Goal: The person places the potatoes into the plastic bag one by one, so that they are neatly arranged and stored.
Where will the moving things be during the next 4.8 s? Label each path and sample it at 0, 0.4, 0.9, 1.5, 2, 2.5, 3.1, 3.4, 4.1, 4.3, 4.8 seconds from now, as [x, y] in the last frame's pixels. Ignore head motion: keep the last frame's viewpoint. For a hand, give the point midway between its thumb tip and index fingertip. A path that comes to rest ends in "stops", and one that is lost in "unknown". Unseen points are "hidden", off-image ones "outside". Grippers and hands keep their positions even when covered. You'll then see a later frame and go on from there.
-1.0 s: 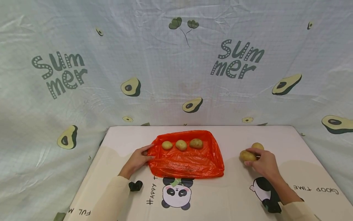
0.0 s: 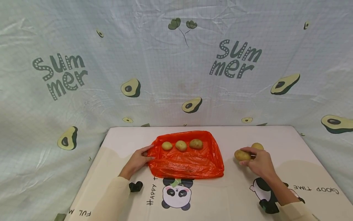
large oval yellow-brown potato: [243, 156] [238, 155] [232, 153] [228, 151] [222, 151] [218, 151] [215, 151] [212, 151] [207, 151] [205, 151] [202, 152]
right hand: [238, 157] [233, 156] [227, 154] [224, 152] [217, 151] [214, 151] [210, 151] [208, 151] [203, 151] [201, 151] [197, 152]

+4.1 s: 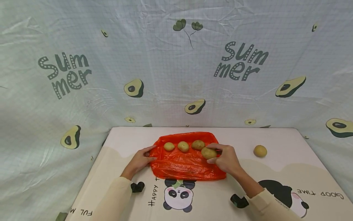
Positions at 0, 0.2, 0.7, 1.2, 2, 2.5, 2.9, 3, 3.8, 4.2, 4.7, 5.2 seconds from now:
large oval yellow-brown potato: [209, 153] [207, 154] [204, 154] [201, 154] [194, 155] [191, 156] [187, 156] [186, 156] [182, 156] [181, 155] stops
right hand: [205, 153] [203, 153] [199, 154] [197, 154] [189, 155] [186, 155] [183, 156] [182, 156] [178, 155] [176, 154] stops

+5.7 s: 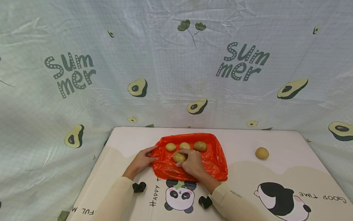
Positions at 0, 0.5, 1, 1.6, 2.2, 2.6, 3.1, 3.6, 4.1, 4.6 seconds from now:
right hand: [175, 157] [174, 157] [178, 156] [193, 149] [215, 144] [228, 145] [244, 144] [253, 145] [258, 149] [258, 150]

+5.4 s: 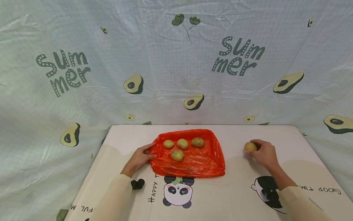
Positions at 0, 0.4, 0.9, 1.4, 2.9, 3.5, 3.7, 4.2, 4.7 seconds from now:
round yellow potato: [250, 148] [246, 148] [240, 147] [234, 146] [218, 148] [212, 149] [210, 149] [206, 150] [201, 151]
right hand: [246, 147] [241, 147] [235, 147] [229, 147] [213, 147] [207, 149] [205, 149] [201, 149] [196, 151]

